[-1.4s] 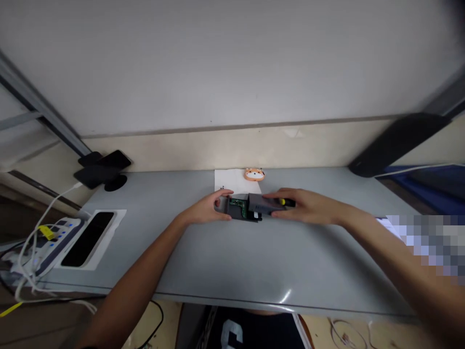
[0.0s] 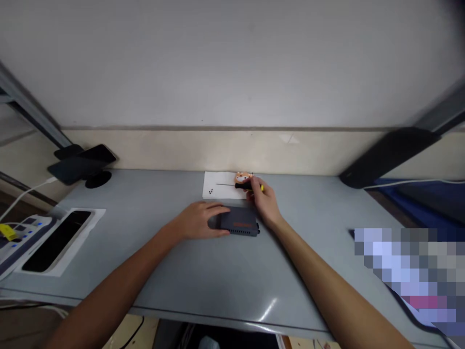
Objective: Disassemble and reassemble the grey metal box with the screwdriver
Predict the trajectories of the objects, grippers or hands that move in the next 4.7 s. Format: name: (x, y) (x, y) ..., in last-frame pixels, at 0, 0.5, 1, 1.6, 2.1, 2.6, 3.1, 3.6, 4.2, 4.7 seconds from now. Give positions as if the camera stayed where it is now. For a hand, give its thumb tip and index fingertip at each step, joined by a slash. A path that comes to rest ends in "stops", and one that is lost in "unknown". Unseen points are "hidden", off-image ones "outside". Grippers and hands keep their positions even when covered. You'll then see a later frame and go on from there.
black and yellow screwdriver: (246, 185) (242, 189) (271, 183) (277, 189) (275, 189) (276, 189) (270, 187) (244, 188) (252, 188) (255, 192)
grey metal box: (238, 223) (237, 217) (232, 210) (237, 214) (241, 215) (241, 216) (239, 214) (232, 212) stops
left hand: (228, 234)/(230, 212) (224, 216)/(230, 208) (219, 200)/(211, 217) (236, 213)/(243, 205) (238, 216)/(246, 209) (236, 215)/(247, 214) (231, 219)/(245, 212) (202, 194)/(209, 189) (206, 190)/(209, 195) (210, 196)/(212, 198)
right hand: (254, 178)/(244, 185) (246, 182)/(238, 188) (284, 166)/(271, 182) (283, 170)/(277, 185) (281, 171)/(275, 186) (282, 170)/(276, 185) (282, 167)/(273, 182) (249, 181)/(240, 186) (261, 175)/(249, 185) (260, 177)/(253, 188)

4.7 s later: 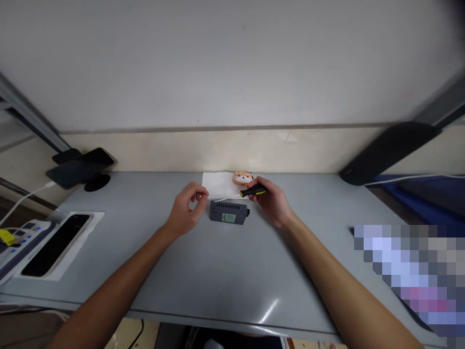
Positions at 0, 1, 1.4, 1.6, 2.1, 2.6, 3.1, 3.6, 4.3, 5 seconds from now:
black and yellow screwdriver: (252, 191) (253, 192) (252, 193) (251, 193) (250, 193) (250, 193) (247, 186) (239, 192) (266, 179) (258, 182)
grey metal box: (229, 212) (229, 213) (229, 213) (229, 212) (229, 213) (230, 212) (228, 212) (228, 212) (230, 212) (233, 222)
small black screw: hidden hidden hidden hidden hidden hidden hidden (208, 193) (230, 175) (226, 180)
left hand: (206, 196)/(209, 199) (208, 207)/(215, 209) (209, 208)/(215, 210) (209, 208)/(215, 209) (211, 208)/(217, 207) (212, 206)/(217, 202) (212, 204)/(214, 200) (200, 196)/(205, 196) (219, 207)/(216, 203) (221, 212)/(218, 211)
right hand: (257, 176)/(250, 187) (256, 179)/(250, 188) (255, 179)/(250, 189) (254, 181)/(250, 190) (253, 180)/(246, 190) (254, 179)/(248, 189) (255, 176)/(245, 184) (243, 182)/(234, 190) (275, 168)/(263, 175) (268, 172)/(256, 178)

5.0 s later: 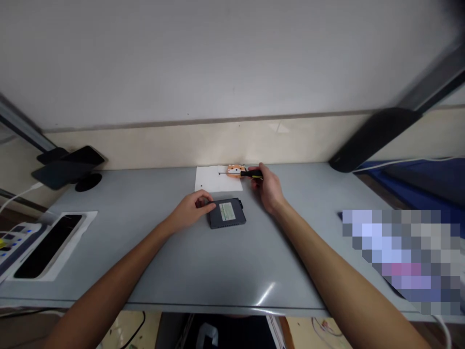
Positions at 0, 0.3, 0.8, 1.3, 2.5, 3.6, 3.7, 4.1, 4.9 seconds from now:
black and yellow screwdriver: (251, 174) (251, 173) (253, 171) (257, 172) (245, 182) (246, 183) (246, 183) (247, 182) (231, 184)
grey metal box: (227, 213) (227, 213) (227, 212) (225, 205) (223, 202) stops
left hand: (214, 205)/(212, 204) (217, 237)/(226, 204) (215, 215)/(218, 207) (213, 204)/(211, 214) (203, 198)/(210, 191) (204, 200)/(210, 192) (204, 200)/(209, 192) (203, 200)/(209, 194) (202, 199)/(209, 190)
right hand: (259, 163)/(249, 170) (259, 163)/(249, 170) (262, 160)/(251, 168) (264, 160)/(257, 169) (249, 167)/(243, 179) (250, 168)/(246, 180) (249, 168)/(245, 180) (249, 168)/(245, 179) (232, 176)/(228, 183)

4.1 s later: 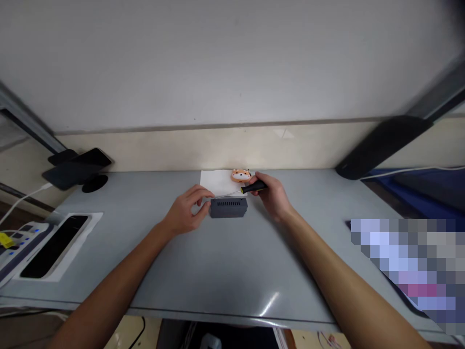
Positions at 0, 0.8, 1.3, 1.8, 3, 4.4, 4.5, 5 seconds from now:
black and yellow screwdriver: (253, 187) (236, 189) (235, 189) (267, 181) (260, 185) stops
grey metal box: (228, 207) (227, 207) (218, 205) (224, 207) stops
left hand: (208, 204)/(215, 199) (206, 204)/(215, 194) (202, 205)/(211, 198) (218, 207)/(226, 200) stops
right hand: (255, 173)/(250, 184) (237, 181)/(232, 187) (236, 182)/(232, 188) (272, 165)/(269, 175) (263, 170)/(261, 178) stops

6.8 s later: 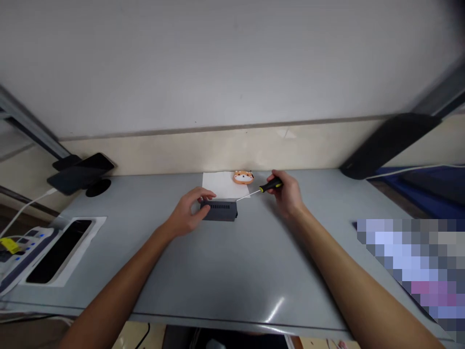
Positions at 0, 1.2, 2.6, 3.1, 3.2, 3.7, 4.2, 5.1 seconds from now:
black and yellow screwdriver: (270, 185) (270, 187) (281, 180) (279, 182) (277, 184) (265, 202) (264, 210) (261, 195)
grey metal box: (219, 210) (221, 208) (226, 209) (227, 209) (226, 210) (227, 214) (227, 214) (229, 210)
left hand: (209, 205)/(216, 200) (199, 203)/(203, 199) (214, 208)/(216, 198) (215, 202)/(215, 200) (214, 202)/(214, 200) (214, 206)/(217, 205) (219, 235)/(226, 206) (214, 204)/(219, 207)
right hand: (273, 171)/(270, 178) (270, 173)/(269, 180) (288, 168)/(282, 175) (285, 169)/(277, 179) (283, 171)/(276, 182) (260, 185)/(264, 201) (257, 197)/(266, 214) (269, 178)/(262, 191)

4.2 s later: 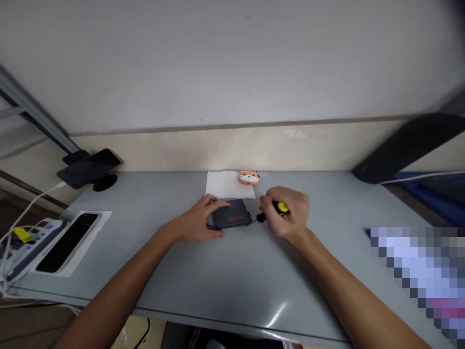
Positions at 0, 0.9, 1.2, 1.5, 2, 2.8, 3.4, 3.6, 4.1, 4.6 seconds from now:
black and yellow screwdriver: (270, 212) (268, 196) (264, 195) (263, 195) (265, 194) (275, 186) (292, 187) (292, 188) (296, 188) (287, 192)
grey metal box: (231, 214) (234, 210) (233, 210) (233, 210) (233, 210) (232, 210) (232, 210) (232, 210) (240, 211) (244, 212)
left hand: (222, 236)/(231, 206) (218, 204)/(223, 207) (212, 199)/(219, 202) (213, 209)/(220, 205) (218, 206)/(220, 208) (210, 190)/(211, 193) (211, 192)/(213, 193) (210, 192)/(214, 192) (244, 216)/(249, 203) (239, 214)/(250, 207)
right hand: (264, 198)/(272, 217) (277, 179)/(269, 193) (270, 178)/(263, 193) (270, 178)/(263, 191) (272, 176)/(265, 190) (286, 169)/(276, 180) (296, 170)/(290, 181) (298, 170)/(293, 181) (302, 170)/(296, 182) (289, 170)/(286, 187)

